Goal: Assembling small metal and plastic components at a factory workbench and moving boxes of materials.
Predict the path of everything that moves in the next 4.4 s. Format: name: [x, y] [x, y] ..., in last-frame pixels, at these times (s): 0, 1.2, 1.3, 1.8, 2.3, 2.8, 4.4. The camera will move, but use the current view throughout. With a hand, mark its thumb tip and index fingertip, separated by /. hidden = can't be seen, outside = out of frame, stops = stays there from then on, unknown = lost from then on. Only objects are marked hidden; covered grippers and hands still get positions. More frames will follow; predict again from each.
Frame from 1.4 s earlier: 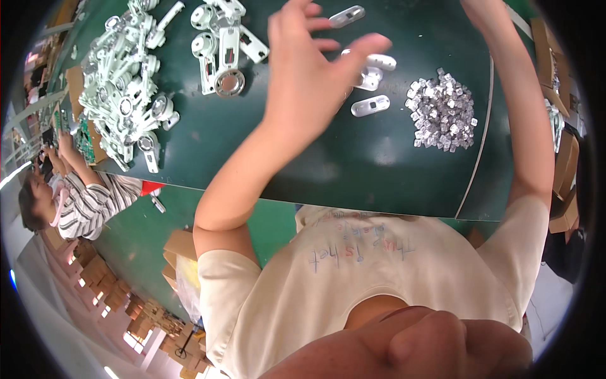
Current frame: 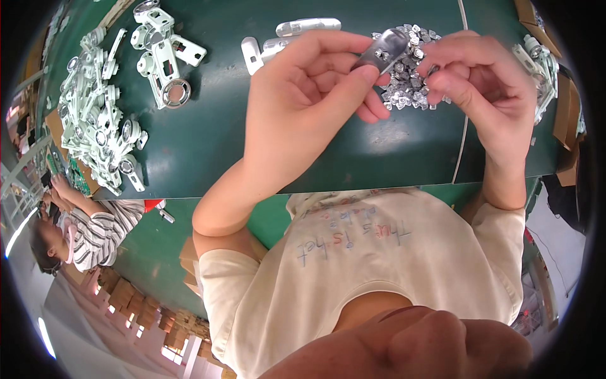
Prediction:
pale green fan housing: hidden [539, 113] [539, 113] [534, 109] [418, 95] [411, 89] hidden
silver oval cover plate: [381, 53] [382, 71] [382, 72] [372, 77] [369, 79] hidden hidden
silver oval cover plate: hidden hidden hidden hidden [300, 32] [300, 32] [315, 27]
left hand: [368, 71]/[368, 43] [375, 88]/[370, 52] [370, 86]/[365, 52] [372, 94]/[369, 57] [386, 103]/[387, 59] [394, 108]/[389, 65] [301, 33]/[301, 22]
right hand: [442, 80]/[437, 56] [422, 91]/[422, 51] [426, 94]/[425, 47] [532, 115]/[542, 98] [428, 118]/[463, 52] [424, 114]/[450, 61] unknown

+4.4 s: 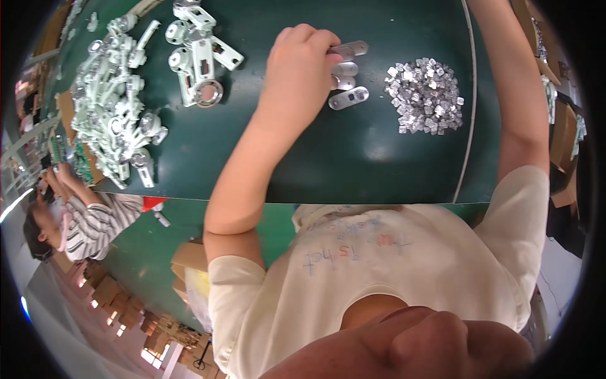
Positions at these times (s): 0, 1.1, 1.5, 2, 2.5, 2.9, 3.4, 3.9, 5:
silver oval cover plate: [345, 50] [388, 74] [403, 93] [395, 107] [382, 80] [377, 80] [353, 67] [356, 58] hidden
small silver button: hidden [433, 93] [417, 98] [403, 89] [389, 80] [385, 80] hidden hidden hidden
left hand: [333, 54]/[334, 44] [380, 80]/[376, 37] [401, 106]/[406, 76] [392, 121]/[393, 89] [386, 93]/[382, 64] [376, 91]/[372, 65] [354, 81]/[352, 56] [373, 75]/[369, 48] [406, 125]/[409, 91]
right hand: outside [441, 99]/[433, 73] [429, 112]/[430, 95] [413, 117]/[415, 94] [508, 311]/[487, 316] [504, 274]/[474, 265] unknown

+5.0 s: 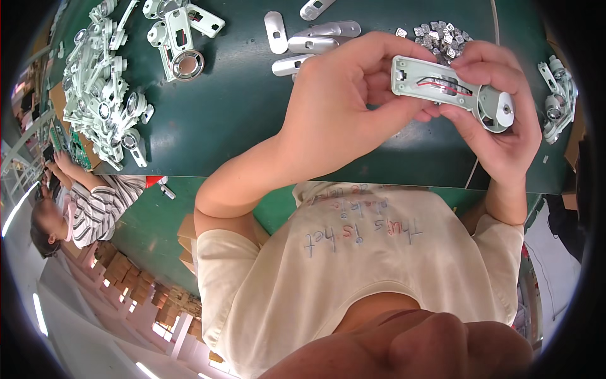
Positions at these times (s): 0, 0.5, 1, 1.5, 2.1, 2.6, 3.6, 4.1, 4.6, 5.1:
silver oval cover plate: [318, 6] [318, 6] [318, 6] [318, 6] [318, 6] [318, 6] [318, 6] [318, 6] [326, 1] [420, 43]
left hand: [420, 100]/[426, 58] [422, 90]/[428, 59] [411, 84]/[420, 55] unknown
right hand: [449, 109]/[465, 72] [451, 113]/[467, 74] [445, 101]/[453, 79] unknown

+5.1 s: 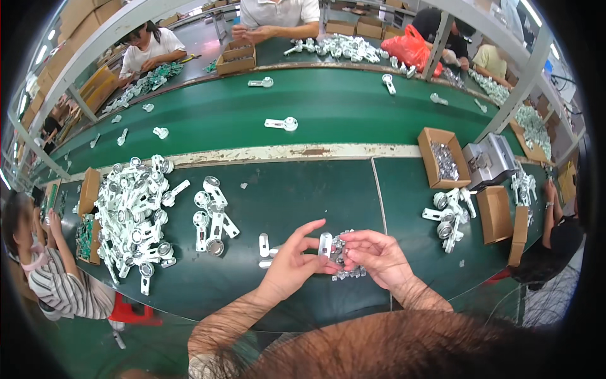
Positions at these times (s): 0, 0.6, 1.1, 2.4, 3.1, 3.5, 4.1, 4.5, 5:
pale green fan housing: hidden hidden hidden [432, 224] [334, 257] [337, 257] [337, 258] [325, 250] [315, 123]
silver oval cover plate: [326, 246] [330, 259] [327, 263] [318, 258] hidden hidden hidden hidden hidden
left hand: [326, 257]/[328, 229] [323, 258]/[323, 245] [324, 265]/[320, 258] [322, 266]/[322, 249] [326, 271]/[330, 250] [329, 273]/[332, 253] [329, 268]/[332, 252] [319, 256]/[319, 241] [273, 244]/[259, 239]
right hand: [353, 253]/[344, 238] [350, 261]/[344, 257] [349, 279]/[339, 270] [434, 228]/[425, 213] [347, 269]/[344, 250] [346, 272]/[345, 253] [345, 270]/[345, 253] [335, 260]/[340, 248] [317, 130]/[334, 115]

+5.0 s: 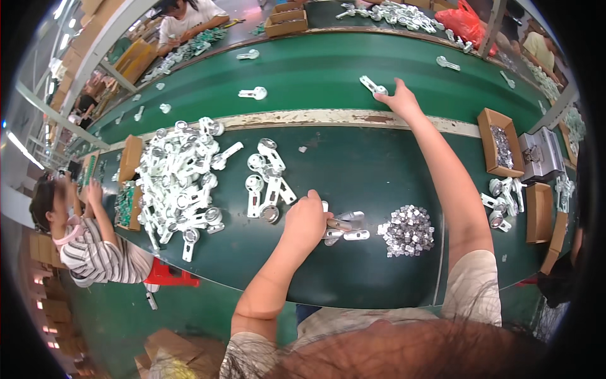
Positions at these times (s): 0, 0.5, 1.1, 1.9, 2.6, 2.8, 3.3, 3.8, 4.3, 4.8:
pale green fan housing: [374, 88] [272, 103] stops
pale green fan housing: hidden hidden hidden hidden hidden hidden [480, 194] [409, 228] [399, 230] [397, 230]
silver oval cover plate: [341, 224] [352, 206] [389, 226] [389, 239] [386, 237] [373, 232] [388, 237] [384, 237] hidden hidden
small silver button: hidden [406, 213] [404, 230] hidden hidden hidden hidden hidden hidden hidden
left hand: [325, 212]/[311, 207] [355, 209]/[352, 206] [380, 232]/[381, 226] [383, 235]/[385, 231] [387, 246]/[390, 226] [373, 243]/[377, 223] [387, 248]/[393, 227] [384, 246]/[390, 226] [388, 254]/[398, 232] [387, 245]/[394, 228]
right hand: [373, 96]/[390, 82] [410, 219]/[411, 213] [410, 236]/[404, 222] [405, 253]/[398, 237] [405, 249]/[399, 237] [446, 217]/[457, 193] [474, 193]/[473, 181] [412, 249]/[423, 217] [407, 255]/[416, 231] [403, 257]/[411, 236]

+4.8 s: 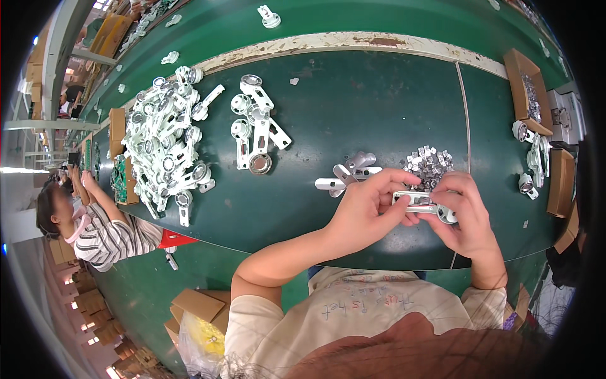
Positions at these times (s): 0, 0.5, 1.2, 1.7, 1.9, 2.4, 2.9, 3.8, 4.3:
pale green fan housing: [425, 204] [417, 175] [372, 3] [372, 3] [372, 3] [372, 3] [372, 3] [372, 3] hidden
pale green fan housing: hidden hidden hidden hidden hidden hidden hidden [513, 132] [447, 200]
silver oval cover plate: hidden hidden [356, 153] [390, 156] [403, 168] [414, 182] [421, 192] [410, 182] [404, 188]
small silver button: hidden hidden hidden [416, 152] [434, 179] [433, 186] hidden hidden hidden
left hand: [407, 202]/[416, 180] [393, 178]/[389, 146] [353, 160]/[351, 151] [379, 151]/[381, 140] [392, 159]/[393, 149] [401, 181]/[401, 169] [412, 200]/[415, 176] [407, 194]/[410, 171] [409, 204]/[417, 176]
right hand: [426, 217]/[438, 196] [418, 180]/[430, 162] [422, 144]/[421, 139] [421, 158]/[422, 148] [440, 182]/[437, 166] [441, 195]/[440, 181] [428, 196]/[433, 180] [530, 135]/[519, 122] [440, 208]/[458, 185]

